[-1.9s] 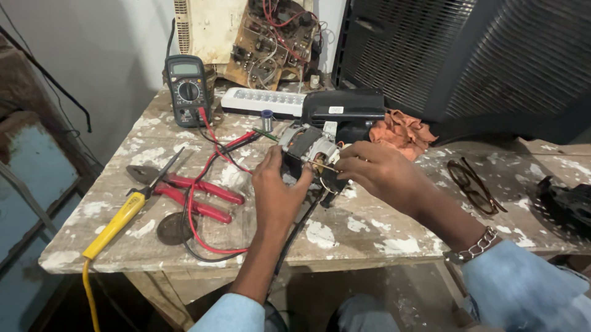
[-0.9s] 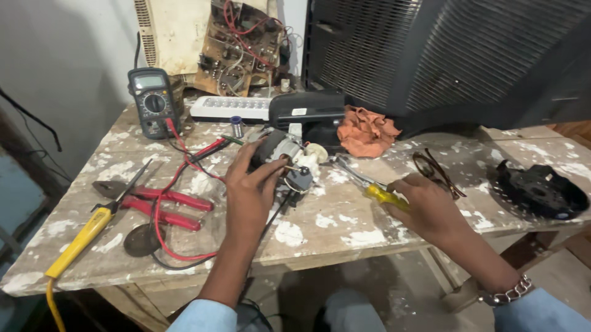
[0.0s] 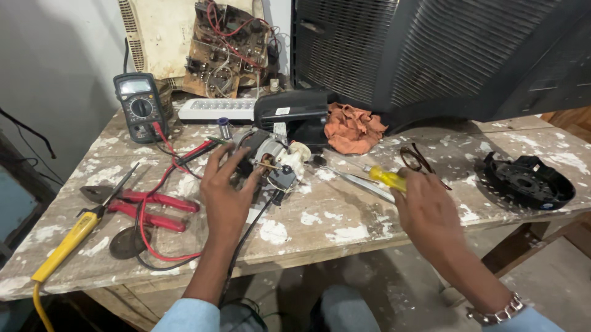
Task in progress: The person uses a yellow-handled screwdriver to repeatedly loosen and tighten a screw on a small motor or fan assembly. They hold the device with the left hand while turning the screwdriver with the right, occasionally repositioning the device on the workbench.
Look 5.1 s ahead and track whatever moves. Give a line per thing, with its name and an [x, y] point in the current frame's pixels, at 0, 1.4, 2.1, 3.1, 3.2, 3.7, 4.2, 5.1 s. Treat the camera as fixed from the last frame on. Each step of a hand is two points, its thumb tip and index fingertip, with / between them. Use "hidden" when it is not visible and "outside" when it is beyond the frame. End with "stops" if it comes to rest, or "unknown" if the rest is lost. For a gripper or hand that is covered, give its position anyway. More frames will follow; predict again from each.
yellow-handled screwdriver: [379, 174] [356, 194] [351, 195] [357, 192] [356, 193] [355, 191] [358, 188] [351, 184]
left hand: [261, 171]/[246, 149] [265, 167]/[232, 148] [265, 166]/[236, 149] stops
right hand: [396, 193]/[405, 174] [383, 223]/[370, 193] [377, 219]/[362, 192] [386, 223]/[373, 194] [386, 220]/[372, 191] [409, 230]/[372, 199] [402, 215]/[384, 181] [391, 212]/[378, 182]

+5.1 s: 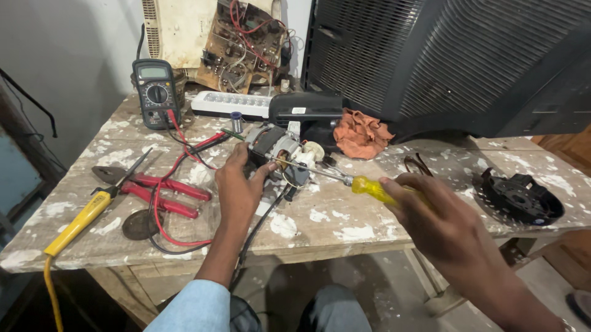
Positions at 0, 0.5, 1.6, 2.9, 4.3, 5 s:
yellow-handled screwdriver: [362, 185] [361, 193] [355, 189] [359, 198] [353, 197] [342, 196]
right hand: [395, 216]/[386, 186] [379, 234]/[395, 187] [392, 220]/[372, 188] [370, 230]/[379, 199] [374, 213]/[379, 195] [359, 215]/[363, 194]

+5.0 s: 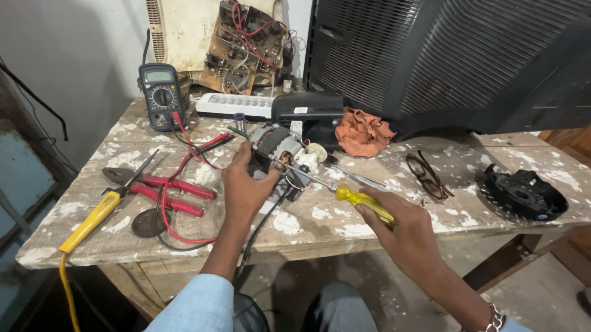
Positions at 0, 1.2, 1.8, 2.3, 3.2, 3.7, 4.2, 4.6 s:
left hand: [272, 166]/[248, 139] [277, 167]/[253, 143] [282, 166]/[253, 142] [286, 170]/[291, 157] [285, 168]/[255, 142] [282, 166]/[254, 142] [284, 165]/[254, 141] [286, 164]/[282, 144]
right hand: [361, 211]/[365, 191] [365, 219]/[375, 204] [364, 191]/[366, 215] [365, 193]/[365, 203] [366, 221]/[365, 190] [378, 219]/[394, 189] [379, 189]/[384, 228] [381, 188]/[375, 225]

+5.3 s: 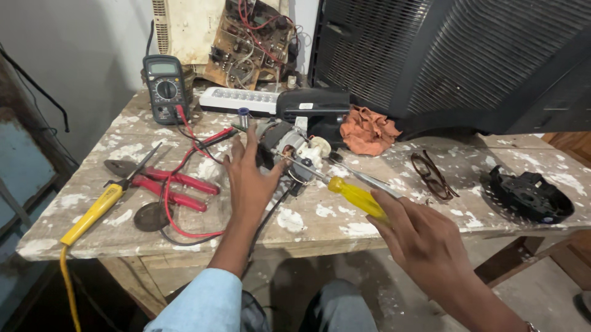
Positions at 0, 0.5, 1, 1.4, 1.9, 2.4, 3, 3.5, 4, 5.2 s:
yellow-handled screwdriver: [338, 185] [341, 182] [339, 187] [338, 187] [334, 192] [333, 194] [365, 189] [357, 193] [347, 197] [347, 197]
left hand: [288, 162]/[252, 122] [289, 164]/[271, 131] [284, 159]/[287, 150] [287, 163]/[287, 150] [277, 161]/[288, 149] [279, 162]/[284, 153] [272, 166]/[290, 146] [287, 163]/[286, 153] [284, 162]/[277, 131] [276, 158]/[247, 139]
right hand: [379, 226]/[380, 191] [391, 187]/[393, 203] [374, 228]/[393, 189] [376, 213]/[385, 213] [372, 238]/[382, 214] [368, 248]/[381, 208] [435, 204]/[422, 207] [403, 180]/[398, 191] [342, 175]/[346, 162] [286, 163]/[292, 153]

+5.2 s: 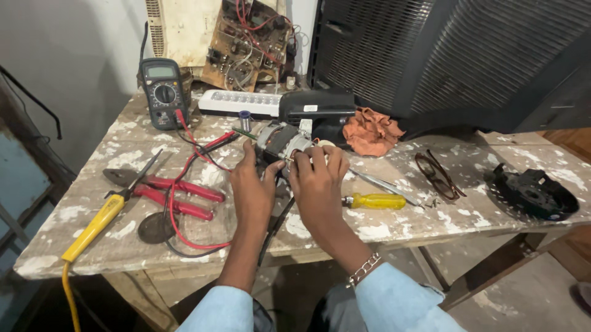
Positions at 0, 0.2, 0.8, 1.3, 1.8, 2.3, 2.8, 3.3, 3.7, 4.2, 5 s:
left hand: [279, 161]/[249, 142] [280, 161]/[248, 141] [282, 164]/[256, 146] [285, 160]/[261, 142] [287, 161]/[262, 142] [285, 161]/[261, 143] [287, 160]/[263, 141] [287, 160]/[263, 141] [288, 159]/[263, 141] [286, 161]/[264, 143] [280, 167]/[260, 148]

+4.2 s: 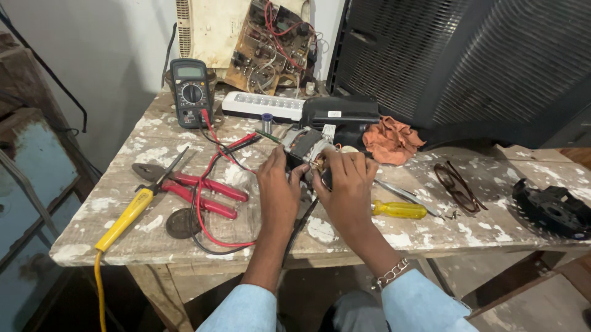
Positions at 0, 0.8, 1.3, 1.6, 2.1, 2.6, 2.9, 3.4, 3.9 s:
yellow-handled screwdriver: [379, 208] [379, 208] [379, 208] [379, 208] [384, 213] [456, 218] [391, 201] [380, 192] [378, 196]
small electric fan motor: [311, 149] [308, 151] [306, 154] [306, 161] [312, 156] [312, 155] [313, 154] stops
left hand: [303, 165]/[283, 145] [298, 171]/[279, 150] [296, 178]/[273, 154] [291, 177]/[265, 154] [300, 178]/[302, 164] [303, 174]/[307, 160] [304, 174]/[309, 157] [303, 172]/[309, 156] [299, 174]/[307, 156]
right hand: [315, 174]/[323, 155] [312, 175]/[317, 162] [310, 185]/[313, 163] [371, 191]/[379, 171] [415, 229]/[413, 202] [468, 232]/[473, 205] [445, 224]/[450, 197] [416, 230]/[420, 191] [414, 227]/[419, 199]

